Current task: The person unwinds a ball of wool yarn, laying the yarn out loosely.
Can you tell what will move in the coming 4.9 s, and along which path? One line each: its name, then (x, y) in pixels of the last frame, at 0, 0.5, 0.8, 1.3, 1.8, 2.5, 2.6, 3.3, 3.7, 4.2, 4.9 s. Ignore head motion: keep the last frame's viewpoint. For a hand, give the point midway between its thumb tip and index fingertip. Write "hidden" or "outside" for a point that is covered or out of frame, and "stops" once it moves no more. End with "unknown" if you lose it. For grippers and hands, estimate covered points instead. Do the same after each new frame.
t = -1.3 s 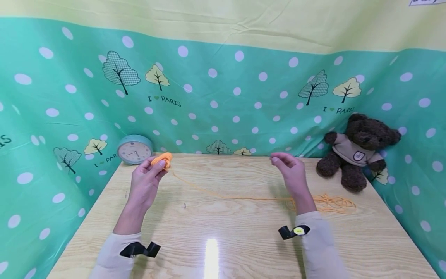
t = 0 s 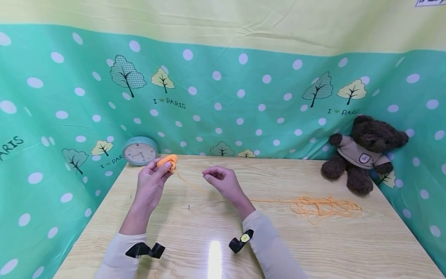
left hand: (164, 161) (164, 161) (165, 161) (169, 164) (173, 164) (171, 163) (170, 163) (170, 162) stops
right hand: (201, 176) (187, 186) (187, 187) (205, 178) (220, 177) (229, 176) (232, 176) (254, 170) (266, 165) (279, 161) (302, 157)

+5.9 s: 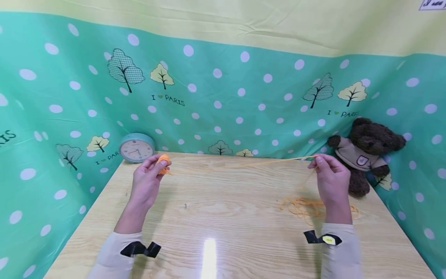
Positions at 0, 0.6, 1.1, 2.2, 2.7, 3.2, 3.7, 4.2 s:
orange ball of yarn: (164, 164) (165, 165) (165, 165) (166, 166) (169, 167) (171, 171) (172, 171) (169, 168)
left hand: (159, 158) (162, 159) (162, 159) (161, 160) (164, 163) (166, 168) (169, 166) (162, 164)
right hand: (316, 156) (337, 161) (354, 164) (367, 166) (374, 169) (370, 168) (378, 172) (383, 182)

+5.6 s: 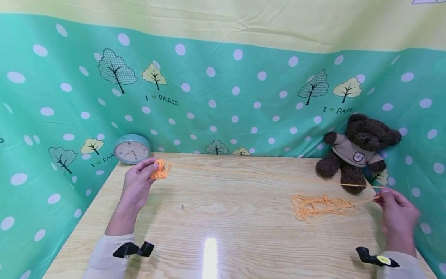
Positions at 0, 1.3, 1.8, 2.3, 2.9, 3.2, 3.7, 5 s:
orange ball of yarn: (160, 169) (163, 171) (165, 172) (165, 172) (167, 172) (167, 172) (165, 172) (169, 177)
left hand: (153, 162) (159, 165) (161, 166) (160, 166) (162, 167) (162, 166) (160, 165) (172, 174)
right hand: (383, 188) (288, 163) (243, 165) (217, 168) (202, 179) (199, 184) (207, 179) (234, 162)

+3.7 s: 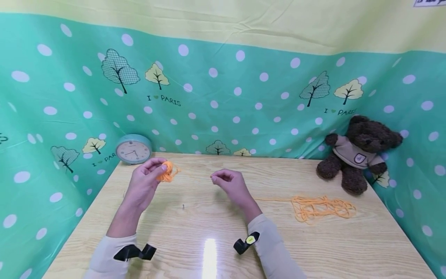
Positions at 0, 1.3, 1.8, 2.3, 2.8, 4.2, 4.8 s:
left hand: (162, 165) (174, 174) (170, 171) (169, 170) (168, 168) (167, 168) (161, 166)
right hand: (209, 179) (236, 163) (246, 160) (266, 160) (286, 159) (335, 156) (343, 157)

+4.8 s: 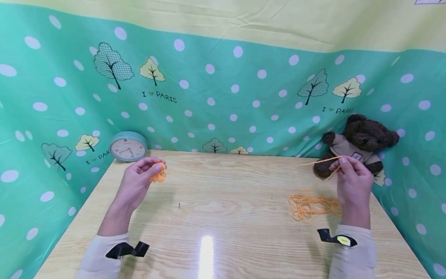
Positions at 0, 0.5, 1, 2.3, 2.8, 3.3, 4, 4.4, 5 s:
orange ball of yarn: (159, 172) (158, 171) (157, 171) (147, 169) (144, 167) (148, 168) (150, 169) (152, 169) (153, 170)
left hand: (156, 165) (157, 164) (154, 164) (143, 161) (137, 159) (143, 160) (145, 162) stops
right hand: (340, 157) (352, 162) (365, 172) (369, 187) (367, 189) (371, 186) (302, 162) (266, 161) (223, 164)

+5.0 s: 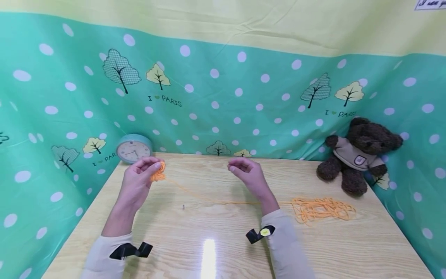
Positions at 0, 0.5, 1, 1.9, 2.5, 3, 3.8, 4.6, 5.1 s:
left hand: (154, 164) (153, 164) (150, 163) (157, 162) (160, 165) (161, 166) stops
right hand: (227, 166) (201, 177) (187, 189) (212, 177) (229, 173) (245, 168) (277, 166) (299, 164) (321, 164)

